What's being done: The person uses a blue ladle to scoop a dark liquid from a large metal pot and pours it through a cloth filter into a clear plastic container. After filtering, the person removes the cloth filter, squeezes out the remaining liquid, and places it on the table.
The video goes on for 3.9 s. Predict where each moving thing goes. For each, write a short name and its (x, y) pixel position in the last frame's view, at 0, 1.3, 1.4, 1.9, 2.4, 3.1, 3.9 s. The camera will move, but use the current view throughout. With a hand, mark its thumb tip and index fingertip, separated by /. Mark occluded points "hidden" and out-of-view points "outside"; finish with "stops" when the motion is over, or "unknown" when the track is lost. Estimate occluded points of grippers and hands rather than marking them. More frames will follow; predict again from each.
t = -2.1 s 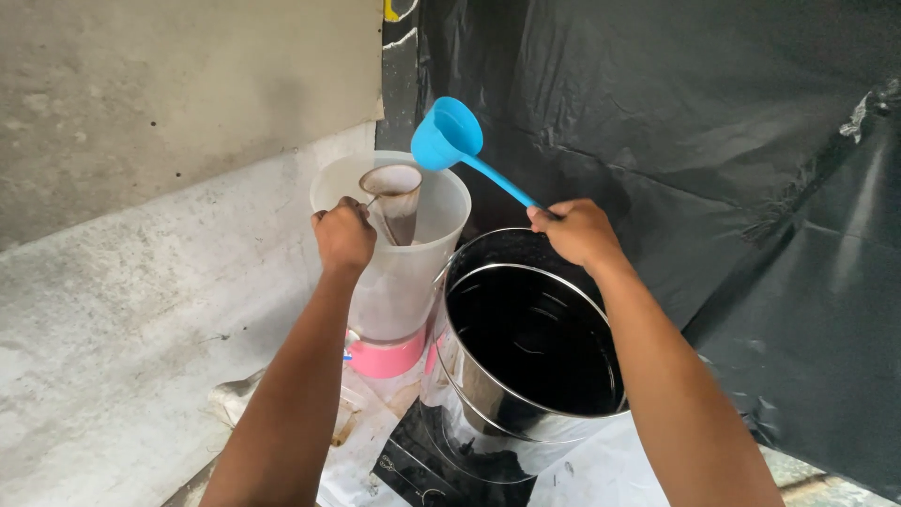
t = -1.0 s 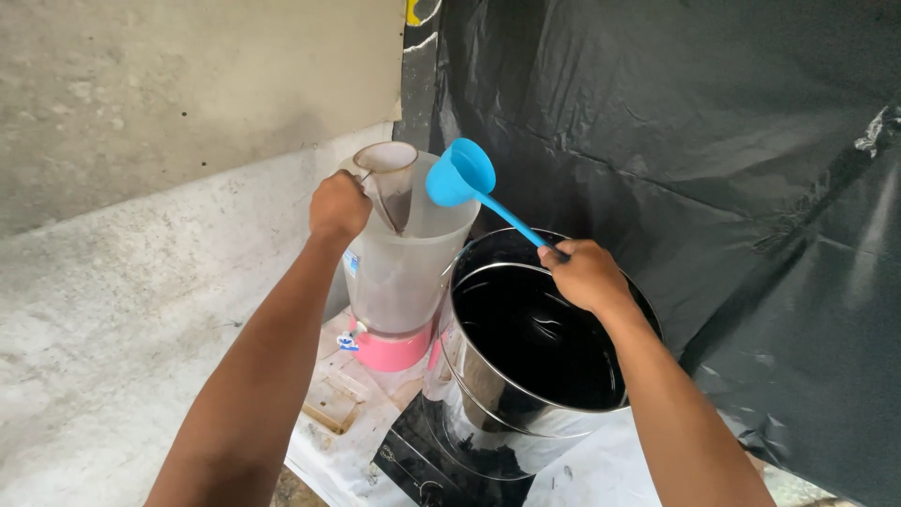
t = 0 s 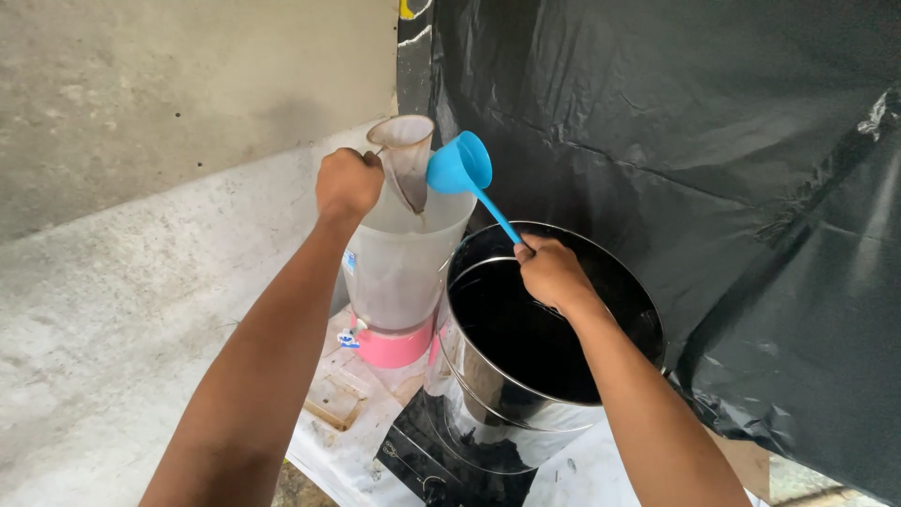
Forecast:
blue plastic ladle: (470, 182) (455, 192) (454, 195) (432, 219) (396, 230) (412, 218) (416, 204)
right hand: (518, 248)/(521, 241) (504, 249)/(506, 239) (507, 248)/(509, 239) (513, 257)/(521, 244) (453, 238)/(453, 244) (470, 236)/(464, 243) (469, 232)/(469, 233)

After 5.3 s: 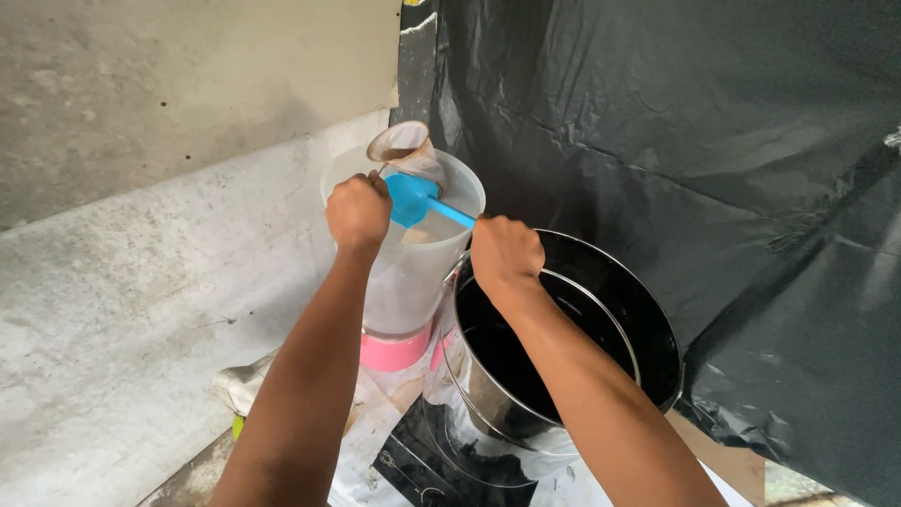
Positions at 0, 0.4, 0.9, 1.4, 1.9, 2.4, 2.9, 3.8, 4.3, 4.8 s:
blue plastic ladle: (424, 203) (421, 205) (408, 228) (412, 224) (429, 217) (428, 209) (427, 202) (430, 197) stops
right hand: (495, 242)/(489, 241) (492, 249)/(484, 246) (458, 253)/(452, 247) (465, 239)/(463, 248) (489, 234)/(486, 241) (491, 229)/(488, 229) (494, 233)/(487, 225) (494, 239)/(487, 222) (481, 229)/(492, 235) (485, 238)/(488, 232)

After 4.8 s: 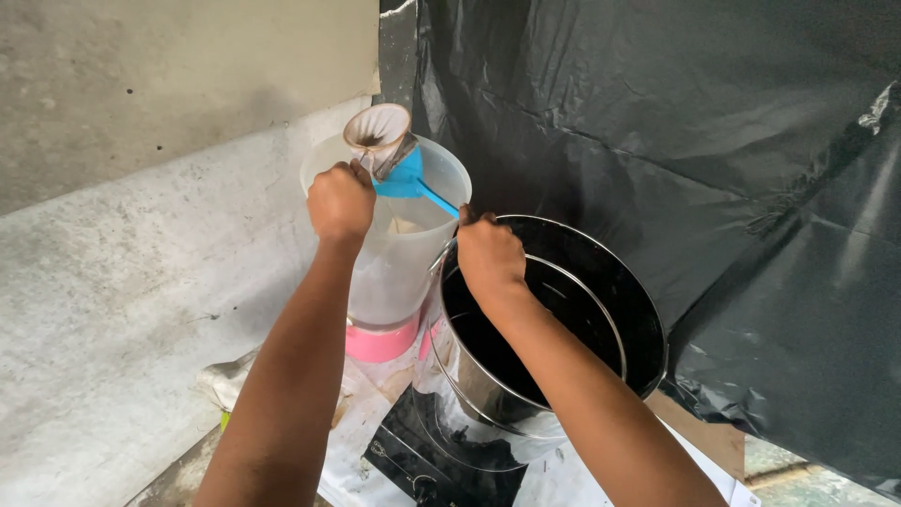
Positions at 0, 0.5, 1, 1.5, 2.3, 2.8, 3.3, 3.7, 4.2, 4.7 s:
right hand: (471, 227)/(474, 220) (473, 226)/(478, 221) (478, 232)/(467, 214) (477, 232)/(469, 215) (472, 227)/(474, 223) (479, 235)/(475, 219) (492, 240)/(476, 214) (494, 241)/(479, 213) stops

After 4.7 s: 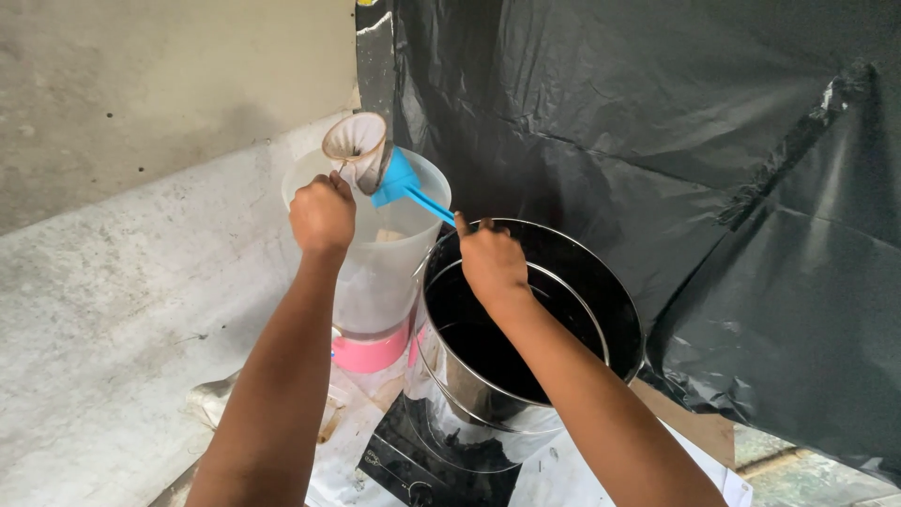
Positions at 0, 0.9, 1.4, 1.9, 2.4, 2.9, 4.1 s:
blue plastic ladle: (407, 187) (406, 185) (406, 185) (407, 186) (409, 186) (412, 186) (414, 166)
left hand: (330, 178)/(332, 200) (329, 177)/(332, 200) (323, 174)/(330, 197) (309, 170)/(324, 195) (308, 169)/(319, 193) (309, 169)/(321, 192) (328, 174)/(328, 197)

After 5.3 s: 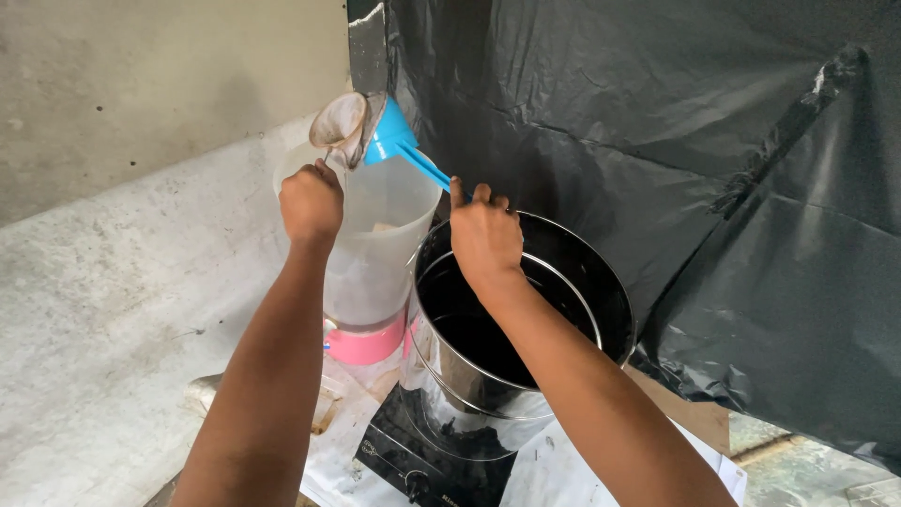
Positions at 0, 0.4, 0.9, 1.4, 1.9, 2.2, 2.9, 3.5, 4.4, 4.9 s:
blue plastic ladle: (403, 146) (400, 143) (398, 138) (397, 141) (394, 141) (399, 148) (405, 180) (412, 149) stops
cloth filter with wire handle: (346, 128) (345, 126) (339, 118) (338, 120) (335, 118) (336, 119) (337, 122) (348, 127) (357, 130) (363, 136)
right hand: (476, 210)/(457, 181) (474, 209)/(456, 179) (468, 204)/(451, 173) (469, 211)/(451, 179) (469, 213)/(452, 181) (473, 214)/(454, 184) (477, 232)/(458, 209) (490, 218)/(470, 189) (495, 202)/(472, 175) (492, 199)/(471, 174)

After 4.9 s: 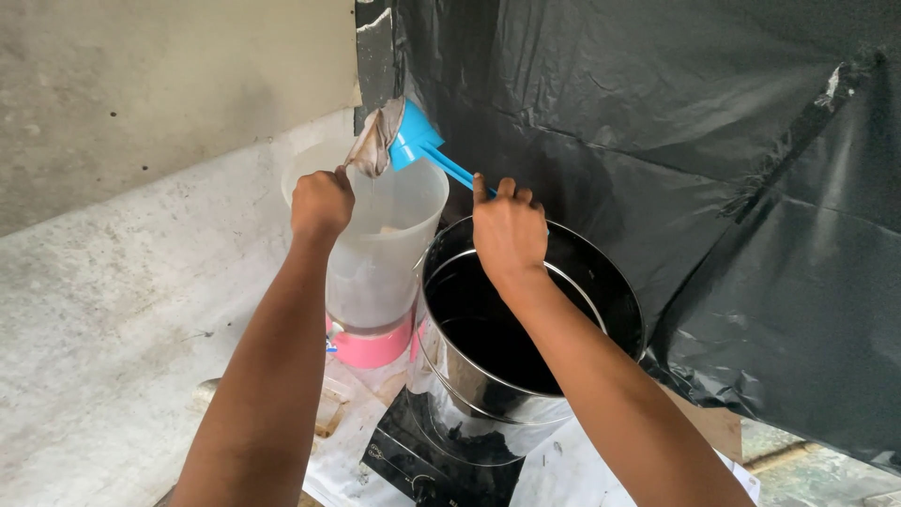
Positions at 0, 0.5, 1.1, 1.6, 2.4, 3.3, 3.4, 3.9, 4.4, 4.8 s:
blue plastic ladle: (424, 148) (423, 149) (413, 150) (404, 157) (400, 160) (419, 191) (422, 191) (402, 214) (414, 192) (423, 171)
cloth filter with wire handle: (372, 141) (372, 142) (366, 141) (363, 140) (363, 139) (362, 150) (359, 145) (355, 130) (330, 124) (335, 138)
left hand: (335, 172)/(338, 199) (334, 173)/(338, 202) (333, 173)/(336, 202) (334, 172)/(335, 199) (337, 173)/(337, 199) (336, 174)/(332, 200) (336, 170)/(332, 195) (319, 145)/(314, 170) (296, 140)/(287, 165) (297, 157)/(288, 181)
right hand: (500, 203)/(479, 178) (493, 203)/(475, 178) (477, 204)/(464, 181) (468, 215)/(455, 189) (465, 220)/(455, 195) (483, 225)/(470, 209) (481, 220)/(470, 209) (475, 229)/(476, 239) (491, 211)/(513, 225) (504, 214)/(512, 230)

